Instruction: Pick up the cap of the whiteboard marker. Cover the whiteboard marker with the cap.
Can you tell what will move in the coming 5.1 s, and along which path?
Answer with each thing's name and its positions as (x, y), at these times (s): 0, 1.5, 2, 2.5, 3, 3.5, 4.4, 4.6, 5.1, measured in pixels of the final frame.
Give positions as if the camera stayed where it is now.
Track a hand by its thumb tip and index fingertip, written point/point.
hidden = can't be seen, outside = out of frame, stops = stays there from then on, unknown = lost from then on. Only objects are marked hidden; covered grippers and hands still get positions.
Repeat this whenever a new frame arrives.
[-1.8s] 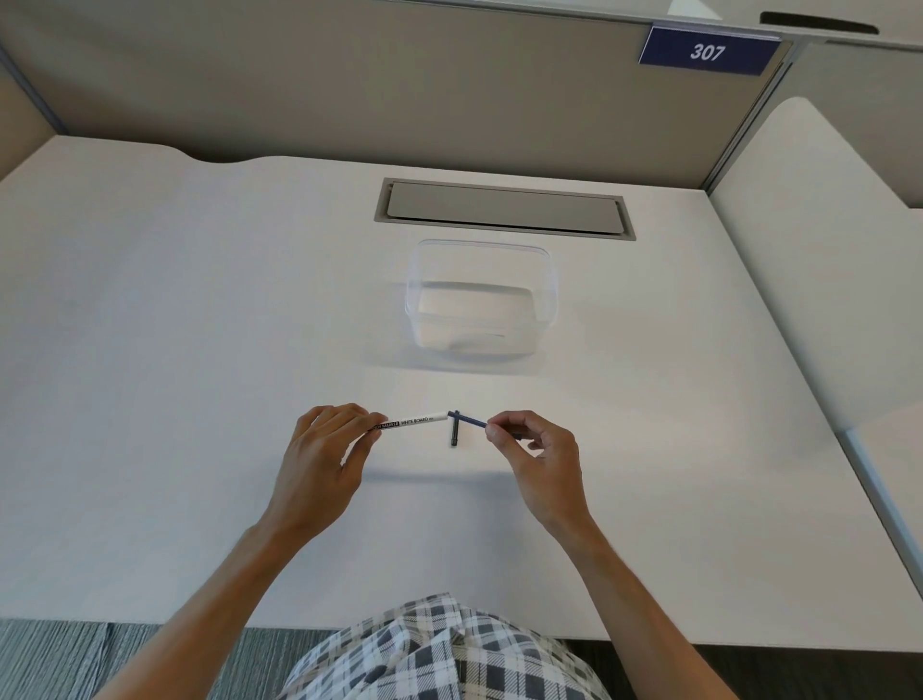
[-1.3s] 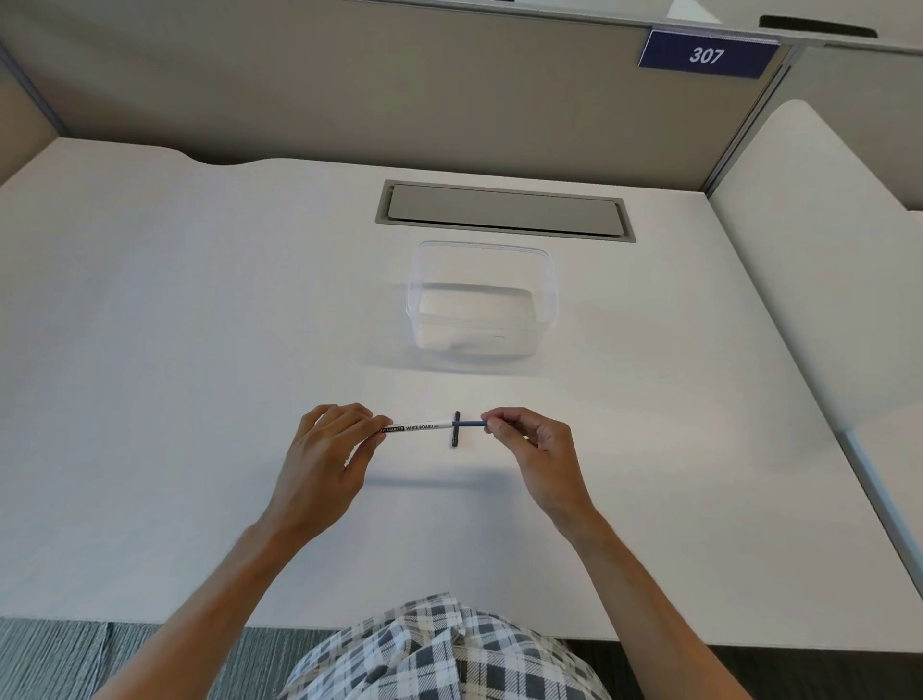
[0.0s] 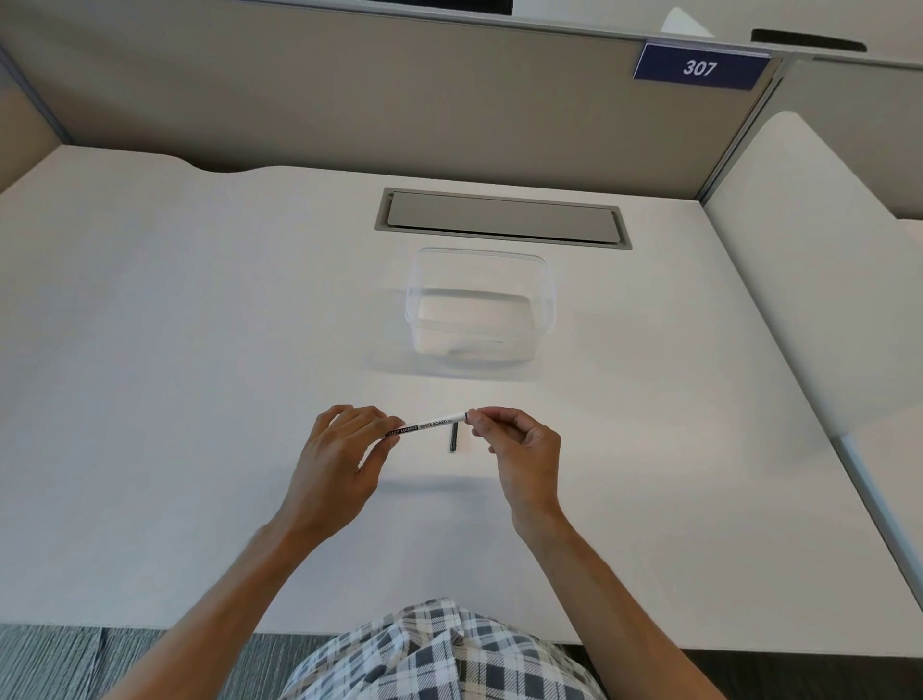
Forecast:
small black marker end cap: (453, 436) (458, 418) (466, 401) (467, 405) (470, 407) (471, 415) stops
right hand: (472, 418)/(475, 416) (463, 426)/(463, 433) (479, 410)/(476, 410) (482, 408)/(477, 404) (478, 408)/(473, 404) (477, 405)/(474, 422) stops

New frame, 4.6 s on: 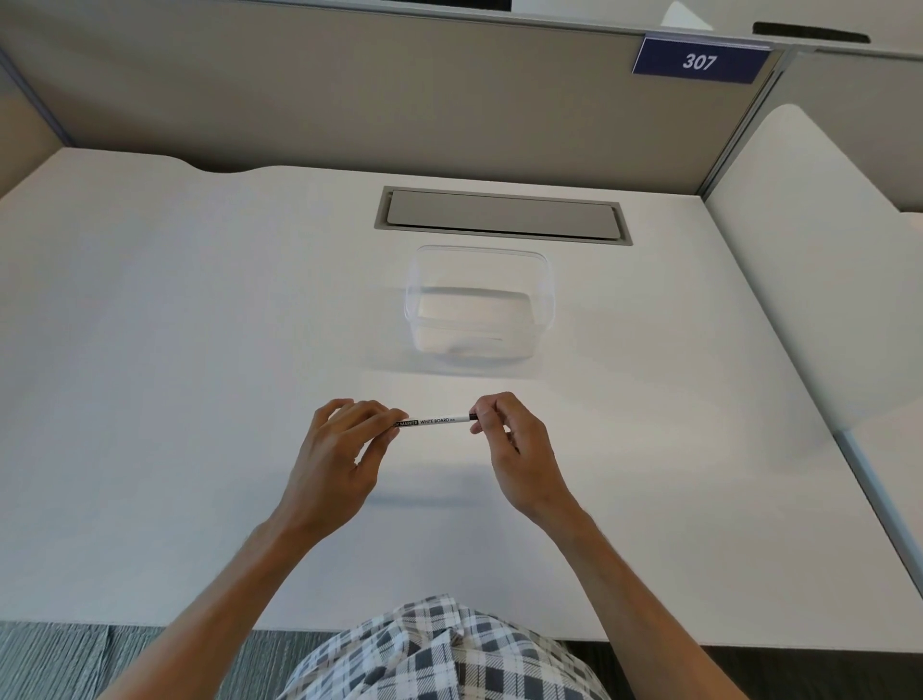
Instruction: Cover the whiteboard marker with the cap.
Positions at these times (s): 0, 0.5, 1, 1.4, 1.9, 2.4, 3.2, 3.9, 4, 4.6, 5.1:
white whiteboard marker: (411, 423) (412, 421) (416, 418) (421, 419) (415, 415) (416, 417) (421, 409) (414, 406) (410, 402) (417, 405) (409, 404)
left hand: (388, 427)/(402, 416) (389, 425)/(404, 415) (393, 424)/(408, 413) (397, 424)/(411, 412) (391, 420)/(405, 409) (391, 421)/(405, 410) (405, 407)/(400, 412) (397, 402)/(392, 403) (394, 400)/(389, 402) (400, 401)/(398, 403) (394, 403)/(391, 404)
right hand: (481, 406)/(472, 424) (477, 409)/(475, 423) (487, 402)/(474, 422) (487, 390)/(480, 442) (488, 410)/(478, 427) (484, 396)/(475, 431) (483, 401)/(488, 432) (471, 391)/(474, 437) (469, 393)/(471, 421) (476, 393)/(489, 438) (464, 401)/(473, 430)

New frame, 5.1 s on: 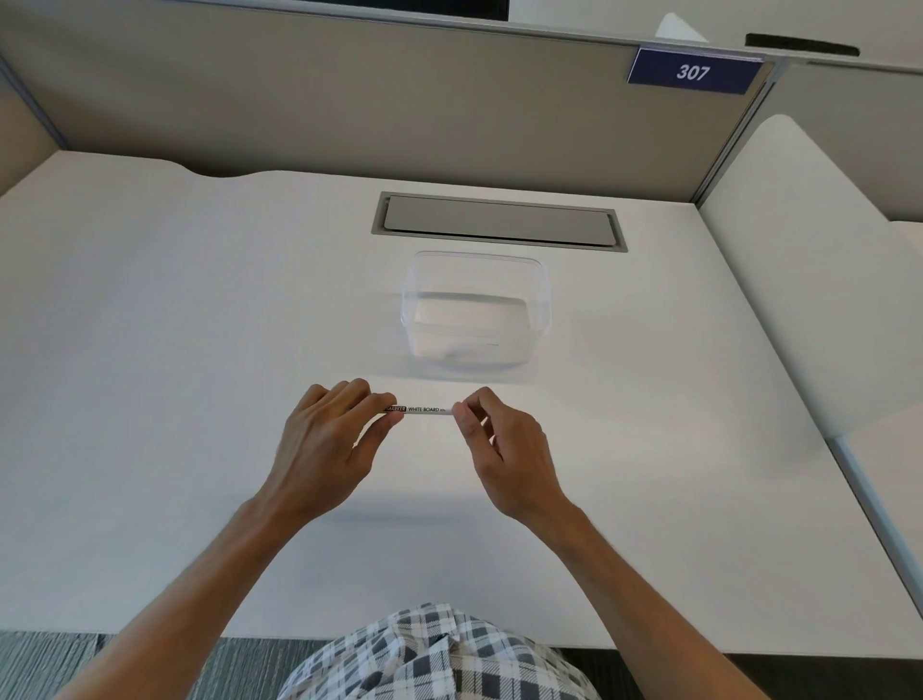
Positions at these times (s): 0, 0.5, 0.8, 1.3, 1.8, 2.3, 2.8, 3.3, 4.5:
white whiteboard marker: (405, 410) (408, 414) (405, 414) (397, 401) (405, 413) (403, 405) (402, 407) (401, 404) (426, 401)
left hand: (390, 409)/(387, 410) (393, 413)/(390, 415) (385, 409)/(379, 407) (382, 400)/(379, 400) (385, 404)/(380, 403) (391, 407)/(389, 410) (387, 405)/(385, 406) (388, 406)/(386, 412) (404, 410)/(418, 405)
right hand: (460, 407)/(469, 436) (465, 410)/(485, 443) (458, 407)/(479, 445) (463, 401)/(461, 411) (461, 407)/(483, 440) (470, 400)/(476, 427) (464, 403)/(477, 440) (465, 400)/(473, 427) (470, 384)/(470, 383)

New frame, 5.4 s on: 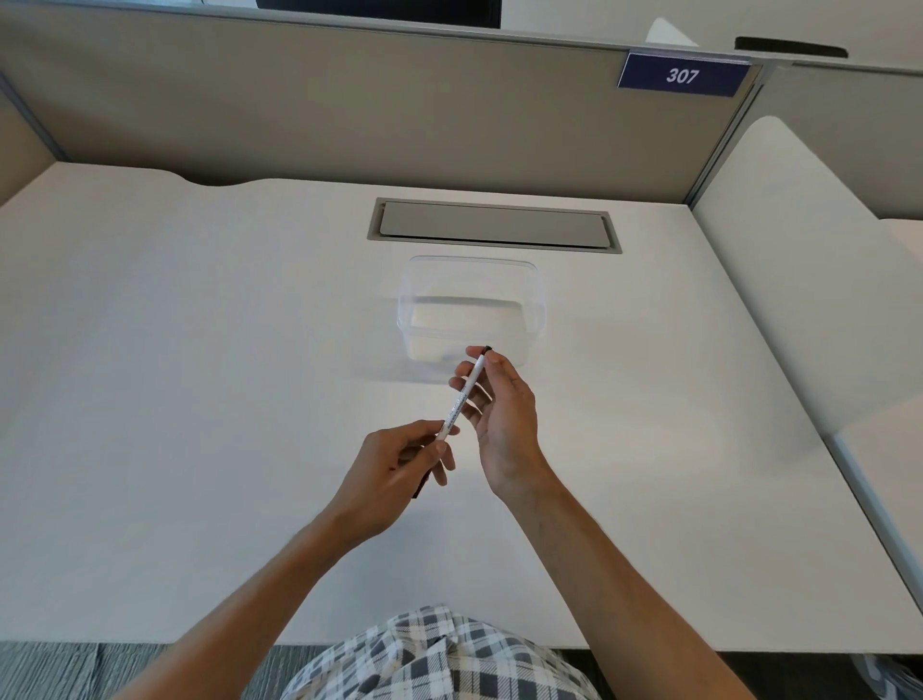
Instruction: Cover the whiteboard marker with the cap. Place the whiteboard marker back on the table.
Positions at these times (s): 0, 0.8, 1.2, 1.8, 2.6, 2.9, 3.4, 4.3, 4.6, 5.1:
white whiteboard marker: (451, 420) (464, 425) (469, 423) (479, 424) (486, 389) hidden hidden hidden hidden hidden
small black marker end cap: (486, 351) (500, 352) (504, 352) (504, 367) hidden hidden hidden hidden hidden hidden
left hand: (437, 439)/(457, 436) (449, 449)/(466, 459) (459, 456)/(470, 439) (437, 468)/(433, 442) (385, 455)/(369, 409) stops
right hand: (485, 358)/(464, 356) (499, 345)/(495, 389) (503, 342)/(493, 394) (497, 350)/(498, 401) (488, 360)/(493, 402) (484, 359)/(487, 408) (481, 367)/(487, 411) (477, 370)/(482, 412) stops

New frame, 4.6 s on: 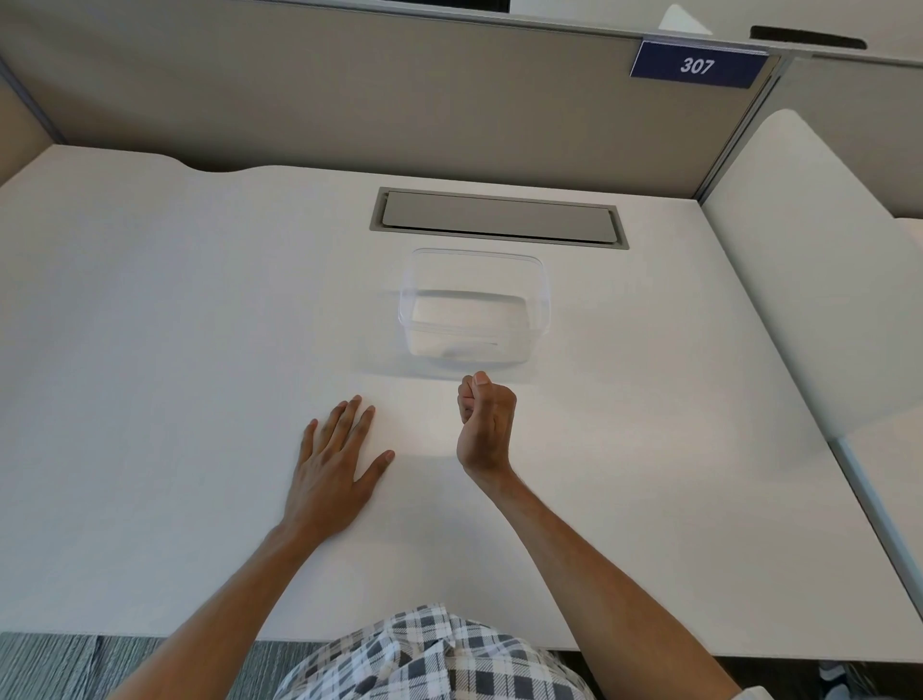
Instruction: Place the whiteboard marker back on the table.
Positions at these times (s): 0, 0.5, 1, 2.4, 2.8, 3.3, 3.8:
white whiteboard marker: hidden hidden (488, 387) (471, 445) (461, 452) (452, 452) (450, 453)
small black marker end cap: hidden hidden (489, 380) hidden (468, 513) (460, 511) (442, 513)
right hand: (477, 370)/(482, 411) (479, 370)/(479, 409) (470, 388)/(486, 415) (475, 448)/(483, 457) (461, 451)/(474, 465) (449, 437)/(463, 451) (449, 436)/(462, 449)

